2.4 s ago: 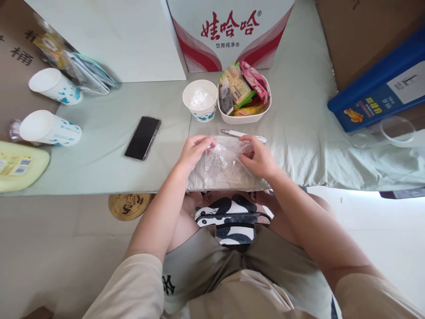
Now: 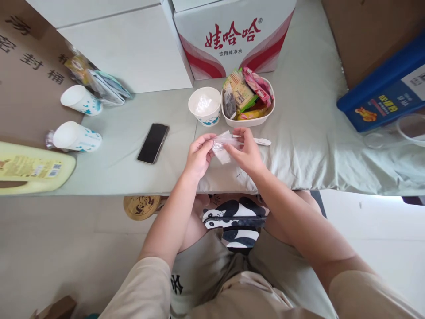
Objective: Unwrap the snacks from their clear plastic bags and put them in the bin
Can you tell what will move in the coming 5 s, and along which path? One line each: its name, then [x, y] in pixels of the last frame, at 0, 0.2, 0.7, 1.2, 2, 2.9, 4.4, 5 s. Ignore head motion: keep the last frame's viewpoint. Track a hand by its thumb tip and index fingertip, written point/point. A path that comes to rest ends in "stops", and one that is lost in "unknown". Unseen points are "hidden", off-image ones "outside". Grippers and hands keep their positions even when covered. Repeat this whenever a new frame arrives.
clear plastic bag: [224, 146] [219, 142] [198, 82] [205, 102] stops
white tub filled with snacks: [248, 98] [248, 98] [248, 98] [248, 98] [248, 98] [250, 100] [310, 72] [310, 34]
left hand: [216, 139]/[214, 137] [221, 144]/[212, 135] [195, 97]/[196, 91] unknown
right hand: [224, 145]/[232, 134] [222, 142]/[227, 142] [226, 143]/[225, 149] [225, 153]/[221, 157] [239, 153]/[238, 153] [255, 126]/[261, 128] [280, 116]/[282, 107] [286, 73]/[288, 71]

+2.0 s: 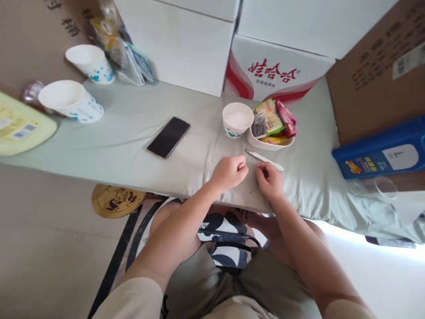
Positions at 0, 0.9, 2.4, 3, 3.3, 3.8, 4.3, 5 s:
white tub filled with snacks: [272, 125] [275, 128] [325, 123] [325, 96] [325, 84] stops
left hand: [243, 169]/[235, 171] [251, 166]/[245, 167] [283, 152]/[282, 153] [298, 126]/[295, 123] [297, 128]/[295, 123] [294, 156]/[299, 154] [267, 188]/[267, 194] [209, 175]/[225, 170]
right hand: [258, 171]/[255, 170] [274, 150]/[278, 154] [294, 148]/[294, 141] [300, 116]/[300, 115] [297, 115]/[299, 108] [295, 150]/[296, 142] [282, 132]/[277, 128] [130, 72]/[119, 52]

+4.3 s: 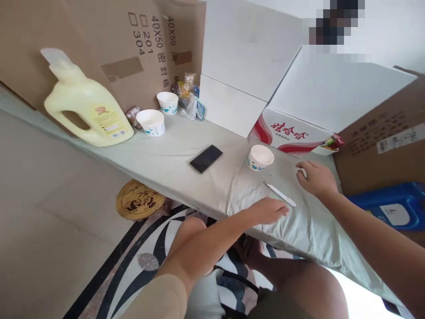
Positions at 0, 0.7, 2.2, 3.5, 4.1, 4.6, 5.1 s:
clear plastic bowl: hidden hidden [183, 121] [271, 123] [255, 149] [269, 152] [269, 152]
bunch of bagged snacks: [189, 97] [189, 97] [185, 105] [201, 113] stops
left hand: [287, 212]/[286, 218] [241, 191]/[253, 190] [240, 192]/[245, 194] [260, 199]/[266, 201] [268, 208]/[274, 211] [269, 209]/[273, 211] [269, 215]/[273, 215]
right hand: [299, 171]/[294, 167] [194, 111]/[192, 100] [177, 114]/[178, 115] [278, 123]/[272, 122] [261, 159]/[257, 156] [230, 155]/[223, 151] [209, 146]/[204, 137]

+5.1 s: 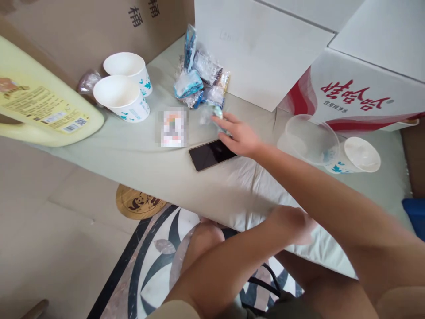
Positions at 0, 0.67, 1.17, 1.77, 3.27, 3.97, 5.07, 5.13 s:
green snack packet: [212, 115] [331, 192] [304, 181] [276, 166] [288, 198] [290, 194] [292, 177] [294, 175]
clear plastic bag: [211, 116] [356, 201] [335, 190] [293, 172] [301, 202] [297, 191] [306, 178] [307, 177]
white utility knife: [321, 192] [321, 192] [326, 193] [332, 195] [408, 217] stops
left hand: [308, 235]/[312, 230] [337, 219]/[336, 196] [335, 201]/[335, 191] [291, 182]/[290, 181] [297, 191]/[299, 187] [297, 176]/[288, 165] [285, 178]/[286, 179] [286, 181]/[287, 182]
right hand: [219, 133]/[209, 118] [378, 215]/[380, 202] [342, 201]/[334, 193] [328, 205]/[322, 195] [333, 206]/[326, 194] [326, 207]/[322, 202] [339, 209]/[330, 201] [342, 208]/[334, 198]

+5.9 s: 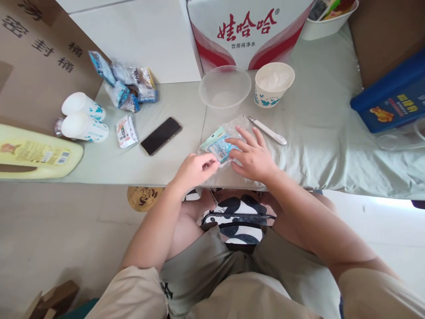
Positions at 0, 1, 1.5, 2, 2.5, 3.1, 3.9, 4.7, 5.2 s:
green snack packet: [220, 145] [221, 148] [241, 141] [229, 119] [216, 97] stops
clear plastic bag: [227, 149] [228, 158] [226, 157] [226, 152] [218, 152] [228, 150] [229, 146] [229, 146] [237, 153]
left hand: [218, 166]/[216, 170] [211, 145]/[211, 151] [208, 128]/[216, 137] [194, 127]/[193, 133] [195, 127]/[192, 135] [194, 120]/[190, 124] [214, 153]/[214, 157] [193, 149]/[189, 150] [202, 135]/[201, 137]
right hand: [232, 162]/[231, 163] [222, 164]/[226, 157] [238, 150]/[238, 137] unknown

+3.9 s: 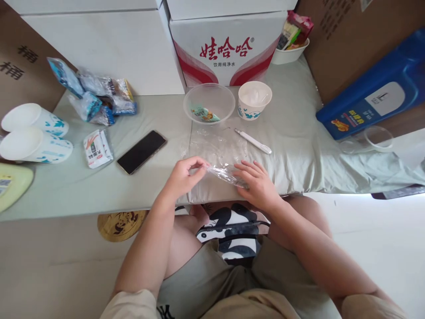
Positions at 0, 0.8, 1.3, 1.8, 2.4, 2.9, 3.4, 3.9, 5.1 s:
clear plastic bag: [220, 159] [222, 160] [230, 166] [229, 164] [229, 166] [226, 174] [238, 190] [229, 184] [236, 160]
left hand: [206, 167]/[206, 172] [183, 165]/[179, 166] [192, 150]/[190, 152] [194, 157]/[187, 147] [194, 162]/[197, 158] [199, 169]/[200, 149] [213, 171]/[217, 153] [220, 167]/[220, 160] [220, 143]/[221, 151]
right hand: [239, 185]/[232, 176] [260, 162]/[261, 165] [270, 149]/[265, 160] [267, 156]/[271, 148] [266, 157]/[269, 142] [261, 183]/[248, 161] [233, 177]/[229, 154] [228, 174]/[229, 175] [247, 147]/[252, 151]

